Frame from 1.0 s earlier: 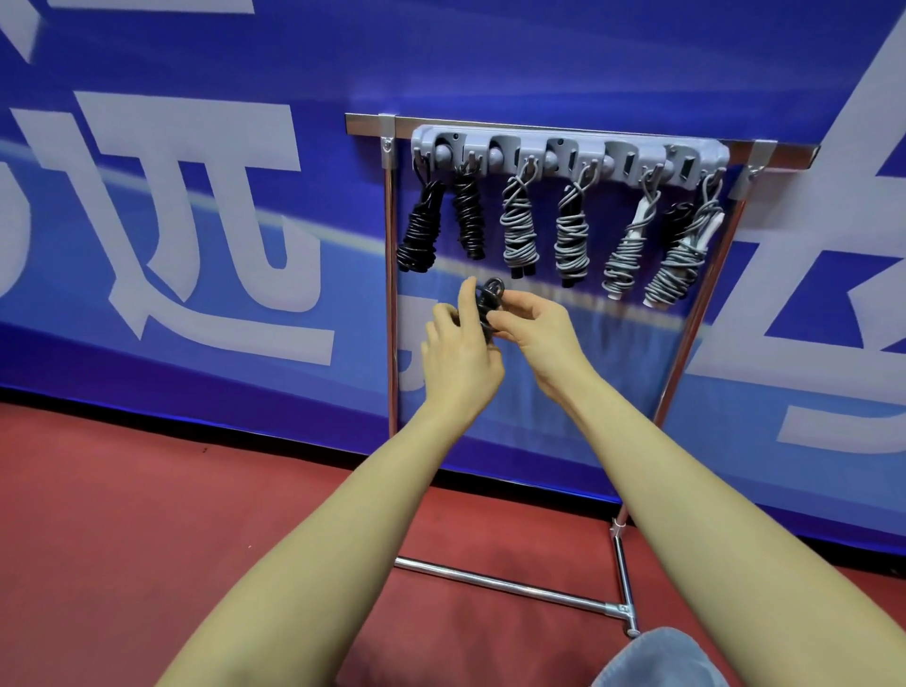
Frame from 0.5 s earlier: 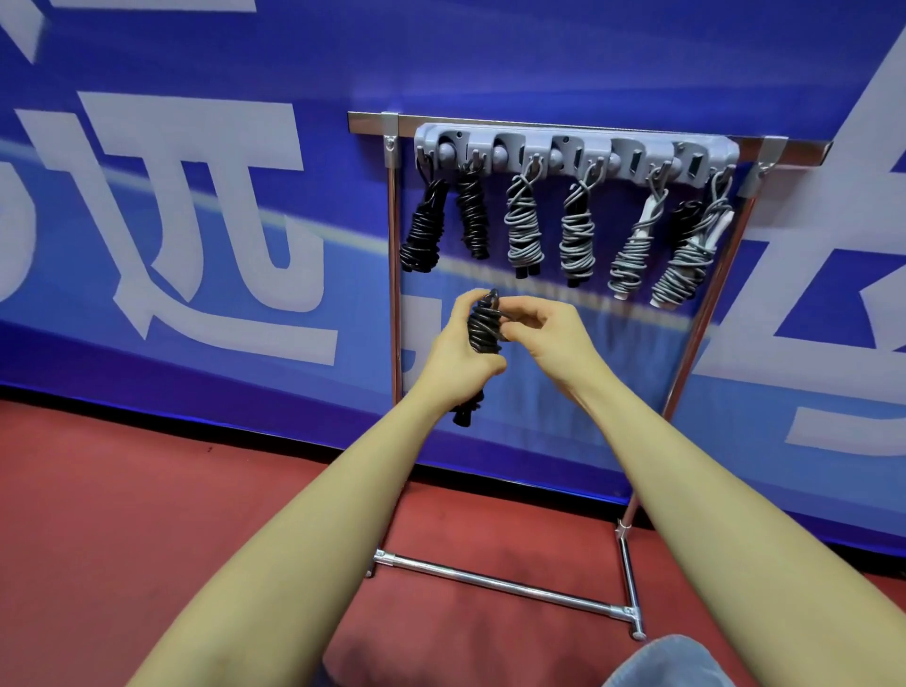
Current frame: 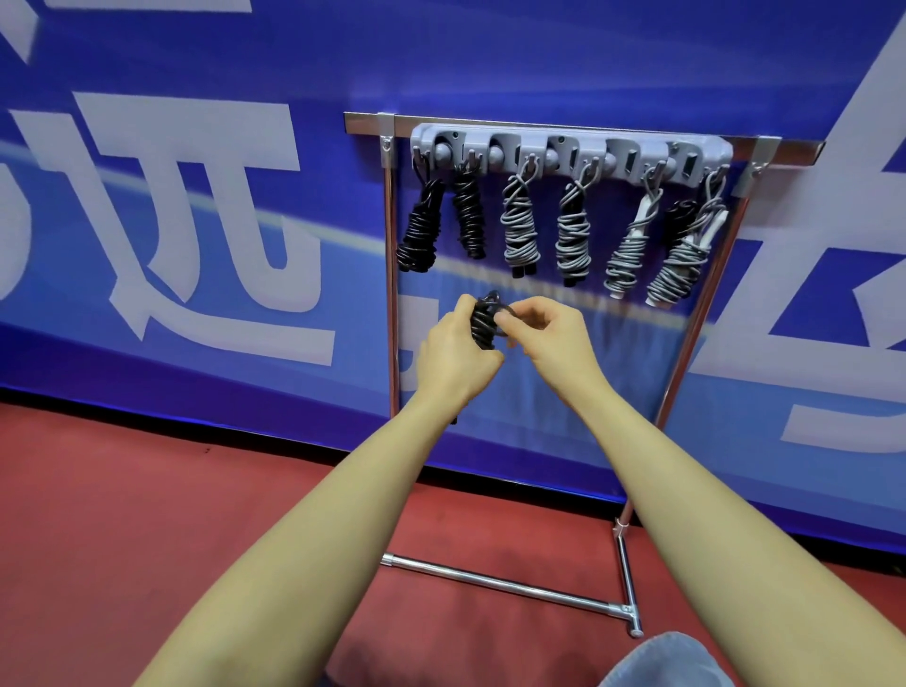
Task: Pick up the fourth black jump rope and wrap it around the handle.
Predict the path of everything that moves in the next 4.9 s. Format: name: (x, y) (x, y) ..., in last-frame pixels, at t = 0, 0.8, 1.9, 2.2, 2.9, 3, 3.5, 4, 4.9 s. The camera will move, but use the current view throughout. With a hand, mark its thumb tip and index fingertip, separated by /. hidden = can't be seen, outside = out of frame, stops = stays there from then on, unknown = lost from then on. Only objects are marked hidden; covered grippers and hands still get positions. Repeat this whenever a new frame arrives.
coiled black jump rope: (484, 326) (479, 346) (473, 347) (477, 353) (479, 349) (479, 353) (484, 360) (480, 365) (474, 353)
left hand: (488, 351)/(481, 325) (485, 376)/(481, 342) (458, 363)/(457, 339) (481, 383)/(480, 345) (473, 373)/(468, 351) (470, 372)/(469, 346) (479, 386)/(474, 354) (492, 388)/(486, 356) (502, 334)/(486, 350)
right hand: (499, 317)/(499, 321) (500, 336)/(489, 314) (490, 355)/(481, 349) (493, 343)/(488, 327) (495, 337)/(490, 334) (496, 342)/(494, 339) (501, 353)/(505, 347) (502, 345)/(508, 341) (503, 340)/(504, 334)

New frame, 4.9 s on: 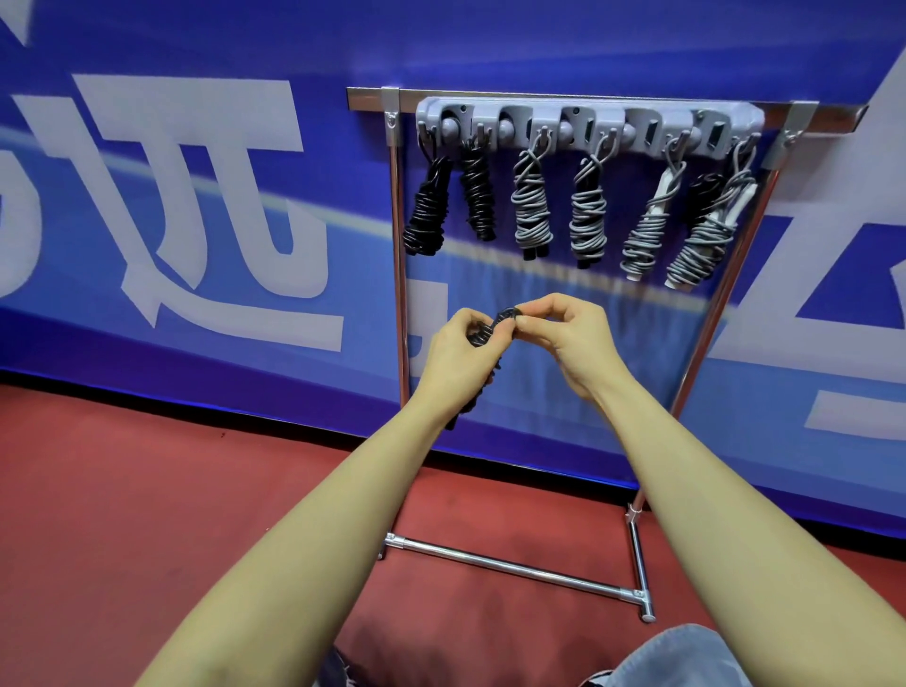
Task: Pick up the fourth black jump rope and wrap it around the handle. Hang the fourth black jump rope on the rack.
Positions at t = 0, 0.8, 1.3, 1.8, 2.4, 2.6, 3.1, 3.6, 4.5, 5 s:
coiled black jump rope: (483, 340) (477, 340) (486, 342) (480, 339) (489, 339) (495, 324) (492, 302) (478, 268) (645, 218) (639, 224)
left hand: (512, 320)/(495, 336) (505, 325)/(481, 338) (505, 333)/(487, 342) (514, 328)/(481, 338) (500, 360)/(483, 333) (507, 345)/(487, 330) (503, 328)/(488, 294) (493, 215)/(487, 231) (662, 139)/(669, 137) (651, 162)/(664, 148)
right hand: (513, 326)/(514, 319) (510, 320)/(507, 326) (511, 329)/(512, 325) (515, 329)/(495, 311) (537, 311)/(529, 306) (540, 289)/(529, 287) (527, 255)/(521, 265) (498, 191)/(490, 188) (698, 126)/(688, 122) (689, 159)/(684, 137)

